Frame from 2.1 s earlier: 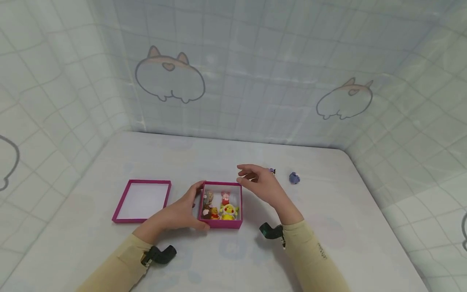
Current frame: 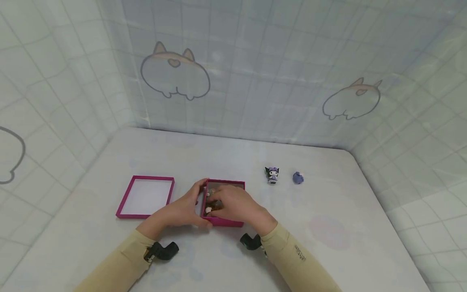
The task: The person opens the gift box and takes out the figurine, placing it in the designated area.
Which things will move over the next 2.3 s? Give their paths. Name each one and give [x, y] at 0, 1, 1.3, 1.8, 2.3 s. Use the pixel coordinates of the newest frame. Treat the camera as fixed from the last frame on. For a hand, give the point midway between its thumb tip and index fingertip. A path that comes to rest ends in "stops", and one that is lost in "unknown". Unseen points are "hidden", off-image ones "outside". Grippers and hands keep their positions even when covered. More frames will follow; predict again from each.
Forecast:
small brown animal figurine: [210, 208] [213, 200] [216, 197] [218, 195] [216, 193]
right hand: [201, 211] [202, 202] [206, 201] [206, 197] [205, 195]

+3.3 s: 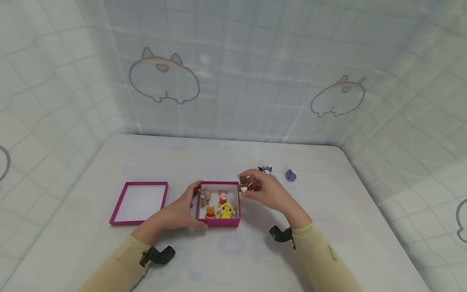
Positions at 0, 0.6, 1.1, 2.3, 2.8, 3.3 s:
small brown animal figurine: [244, 184] [281, 179] [301, 173] [312, 176] stops
right hand: [234, 187] [271, 180] [292, 175] [304, 178] [305, 178] [310, 176]

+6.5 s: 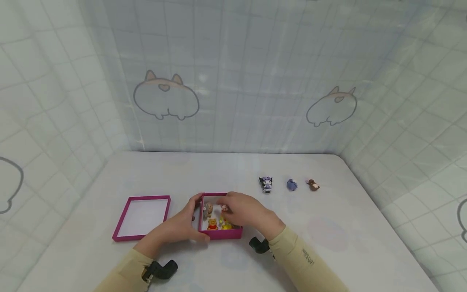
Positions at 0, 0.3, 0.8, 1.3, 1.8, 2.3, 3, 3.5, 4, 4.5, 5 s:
pink Piglet figurine: [224, 208] [224, 209] [224, 209] [223, 209] [222, 208] [218, 211] [218, 209] [222, 205] [232, 197] [240, 193] [252, 190]
right hand: [213, 211] [213, 213] [212, 212] [210, 210] [210, 214] [214, 218] [211, 216] [212, 207] [221, 200] [228, 195] [241, 192]

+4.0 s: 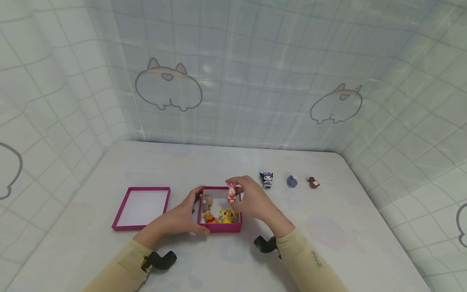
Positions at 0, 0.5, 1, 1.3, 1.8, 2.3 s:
pink Piglet figurine: [232, 192] [240, 188] [253, 186] [261, 186] [276, 186] [291, 183]
right hand: [222, 195] [228, 190] [242, 188] [252, 189] [269, 186] [285, 183]

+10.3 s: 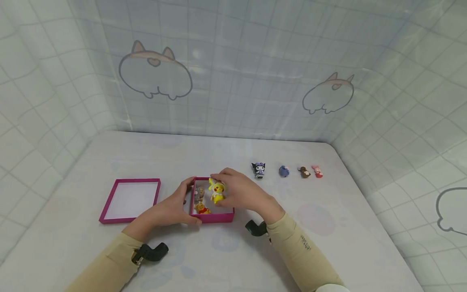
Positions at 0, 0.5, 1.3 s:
yellow Pikachu figurine: [217, 191] [221, 186] [226, 183]
right hand: [207, 193] [209, 187] [214, 184]

